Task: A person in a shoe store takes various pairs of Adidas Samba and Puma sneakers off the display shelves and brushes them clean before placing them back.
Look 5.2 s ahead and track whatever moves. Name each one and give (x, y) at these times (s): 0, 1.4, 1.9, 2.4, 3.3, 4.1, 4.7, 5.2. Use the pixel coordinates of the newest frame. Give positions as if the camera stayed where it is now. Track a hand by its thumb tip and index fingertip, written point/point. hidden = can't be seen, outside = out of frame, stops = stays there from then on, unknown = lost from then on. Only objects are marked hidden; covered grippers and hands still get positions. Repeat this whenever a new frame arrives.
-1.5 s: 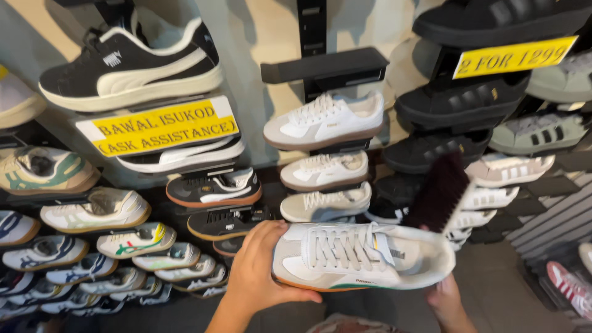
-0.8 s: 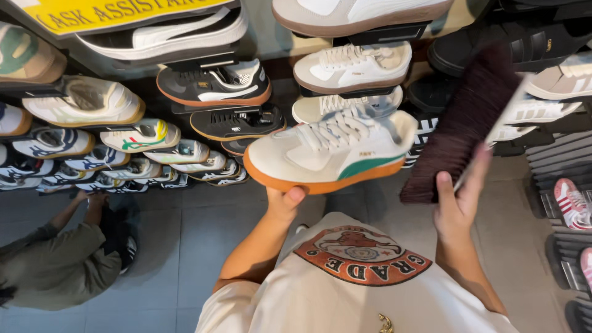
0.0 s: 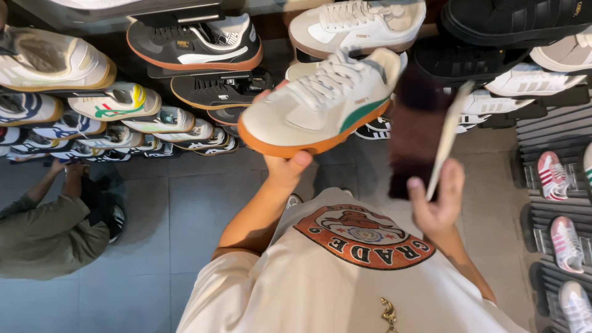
white Puma sneaker with green stripe: (320, 106) (313, 128) (327, 127) (321, 121) (311, 122) (296, 141) (313, 112) (322, 110)
hand brush with dark bristles: (427, 134) (404, 120) (387, 107) (377, 124) (390, 122) (391, 121) (412, 121) (430, 124)
left hand: (327, 156)/(271, 92) (305, 165)/(251, 118) (253, 120)/(283, 105) (289, 110)/(322, 105) (280, 96)/(321, 109) (284, 141)/(287, 125) (281, 113)/(303, 103) (312, 130)/(313, 114)
right hand: (415, 188)/(451, 167) (403, 157)/(427, 124) (397, 170)/(410, 141) (379, 186)/(388, 160) (410, 165)/(418, 143) (407, 165)/(417, 141) (430, 165)/(446, 141) (443, 169)/(464, 143)

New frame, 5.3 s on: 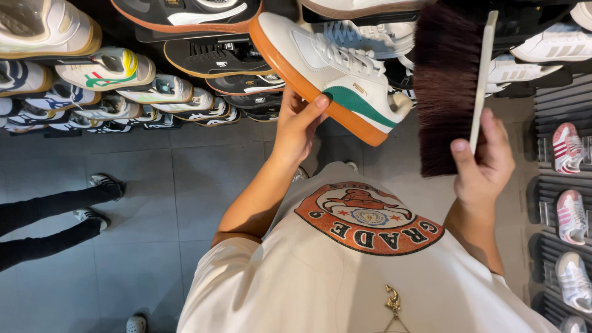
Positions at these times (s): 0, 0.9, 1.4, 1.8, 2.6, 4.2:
white Puma sneaker with green stripe: (329, 79) (309, 81) (318, 82) (309, 81) (299, 107) (221, 125)
hand brush with dark bristles: (453, 89) (451, 87) (443, 132) (473, 105) (415, 117) (397, 130)
left hand: (325, 104)/(317, 84) (289, 109)/(296, 89) (297, 111)/(292, 77) (265, 96)/(279, 68) (250, 91)/(297, 71) (175, 109)/(207, 135)
right hand: (458, 148)/(490, 118) (444, 140)/(468, 118) (448, 175)/(467, 172) (471, 148)/(488, 132) (438, 155)/(448, 136) (418, 161)/(425, 133)

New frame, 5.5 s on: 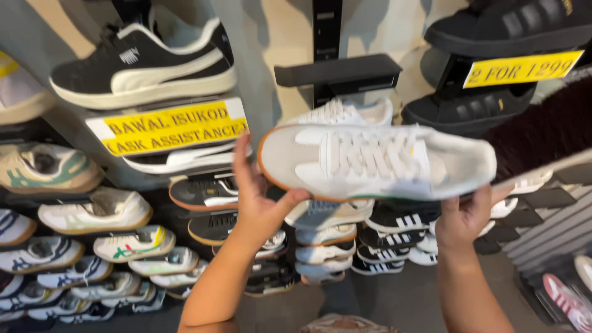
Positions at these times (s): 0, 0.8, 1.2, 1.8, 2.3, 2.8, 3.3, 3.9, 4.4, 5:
white Puma sneaker with green stripe: (375, 165) (334, 49) (334, 54) (331, 52) (330, 53) (330, 53) (330, 53) (330, 53) hidden hidden
white Puma sneaker with brown sole: (340, 113) (340, 113) (340, 113) (340, 113) (340, 113) (333, 145) (328, 148) (345, 165) (325, 246) (309, 245)
hand brush with dark bristles: (541, 134) outside (436, 5) (444, 7) (468, 84) (419, 120) (408, 107) (432, 134) (403, 258) (355, 259)
left hand: (305, 198)/(241, 141) (285, 70)/(241, 57) (308, 86)/(245, 66) (301, 84)/(244, 68) (304, 136)/(265, 115) (305, 154)/(267, 146) (304, 153)/(275, 145) (309, 173)/(274, 156) (307, 275)/(277, 243) (333, 276)/(289, 241)
right hand: (453, 202)/(476, 172) (408, 62)/(421, 37) (404, 57)/(417, 33) (406, 66)/(412, 47) (443, 131)/(489, 110) (418, 144)/(420, 124) (410, 129)/(413, 112) (431, 164)/(433, 143) (414, 286)/(418, 260) (379, 296)/(393, 265)

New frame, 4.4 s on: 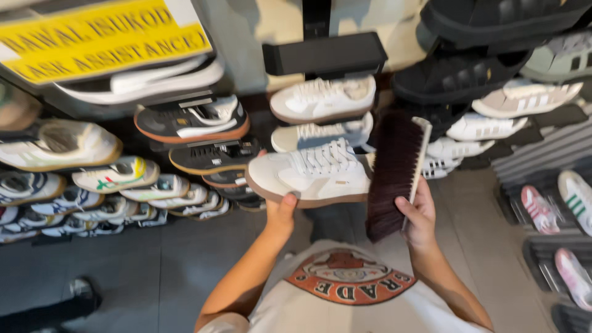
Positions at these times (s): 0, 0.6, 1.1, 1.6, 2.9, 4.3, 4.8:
white Puma sneaker with brown sole: (313, 176) (301, 174) (302, 172) (286, 168) (307, 161) (327, 217) (305, 198)
hand brush with dark bristles: (398, 174) (347, 178) (377, 188) (375, 180) (377, 163) (346, 195) (377, 194)
left hand: (295, 196)/(263, 163) (322, 197)/(276, 161) (303, 191)/(268, 163) (285, 190)/(250, 160) (307, 187)/(272, 146) (324, 249)/(328, 195) (288, 214)/(270, 172)
right hand: (405, 202)/(413, 176) (368, 212)/(387, 185) (388, 216)/(396, 198) (391, 210)/(398, 192) (384, 204)/(407, 180) (369, 225)/(363, 210) (389, 214)/(381, 189)

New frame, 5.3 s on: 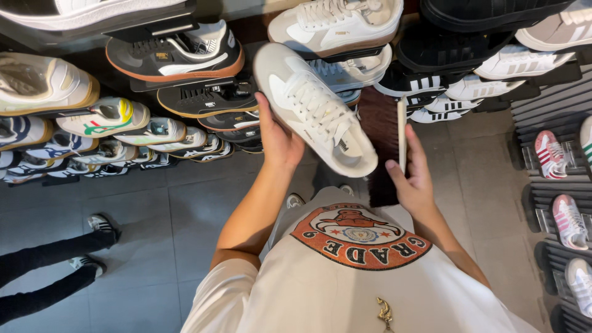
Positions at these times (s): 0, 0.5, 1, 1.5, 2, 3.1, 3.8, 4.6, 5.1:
white Puma sneaker with brown sole: (314, 109) (323, 127) (283, 112) (321, 109) (343, 119) (330, 114) (362, 136) (345, 91) (327, 78)
hand brush with dark bristles: (385, 141) (375, 122) (375, 153) (405, 140) (414, 127) (438, 150) (453, 131) (506, 139) (436, 151)
left hand: (256, 94)/(282, 82) (288, 91)/(308, 89) (239, 77)/(266, 69) (273, 84)/(288, 116) (313, 128)/(329, 124) (305, 132)/(322, 121) (363, 181)/(373, 156) (355, 137)/(347, 109) (330, 116)/(321, 88)
right hand: (392, 168)/(411, 133) (388, 152)/(409, 115) (392, 179)/(394, 147) (375, 199)/(395, 164) (408, 185)/(413, 150) (431, 180)/(454, 162) (430, 189)/(432, 167) (489, 176)/(569, 166) (437, 182)/(452, 156)

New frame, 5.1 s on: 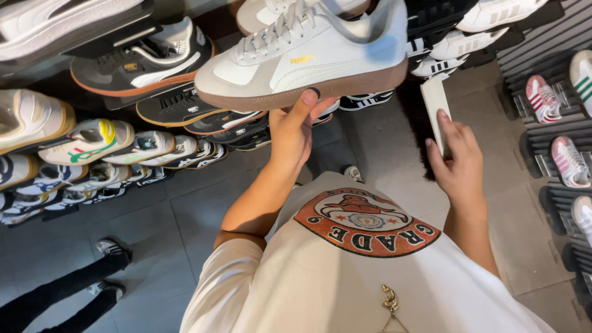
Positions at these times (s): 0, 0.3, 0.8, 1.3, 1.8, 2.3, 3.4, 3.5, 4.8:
white Puma sneaker with brown sole: (303, 60) (310, 64) (323, 88) (332, 97) (348, 109) (357, 106) (335, 91) (336, 91) hidden
hand brush with dark bristles: (427, 116) (436, 111) (447, 66) (410, 53) (422, 63) (454, 49) (457, 64) (459, 63) outside
left hand: (313, 99)/(300, 72) (321, 105)/(310, 79) (351, 132)/(335, 107) (362, 146)/(351, 118) (356, 161)/(349, 125) (293, 146)/(312, 103) (242, 104)/(289, 77) (243, 104)/(290, 77) outside
right hand: (433, 147)/(444, 118) (443, 137)/(456, 109) (440, 124)/(441, 81) (414, 128)/(407, 100) (404, 131)/(417, 111) (415, 119)/(457, 85) (438, 105)/(435, 105) (441, 108)/(440, 101) outside

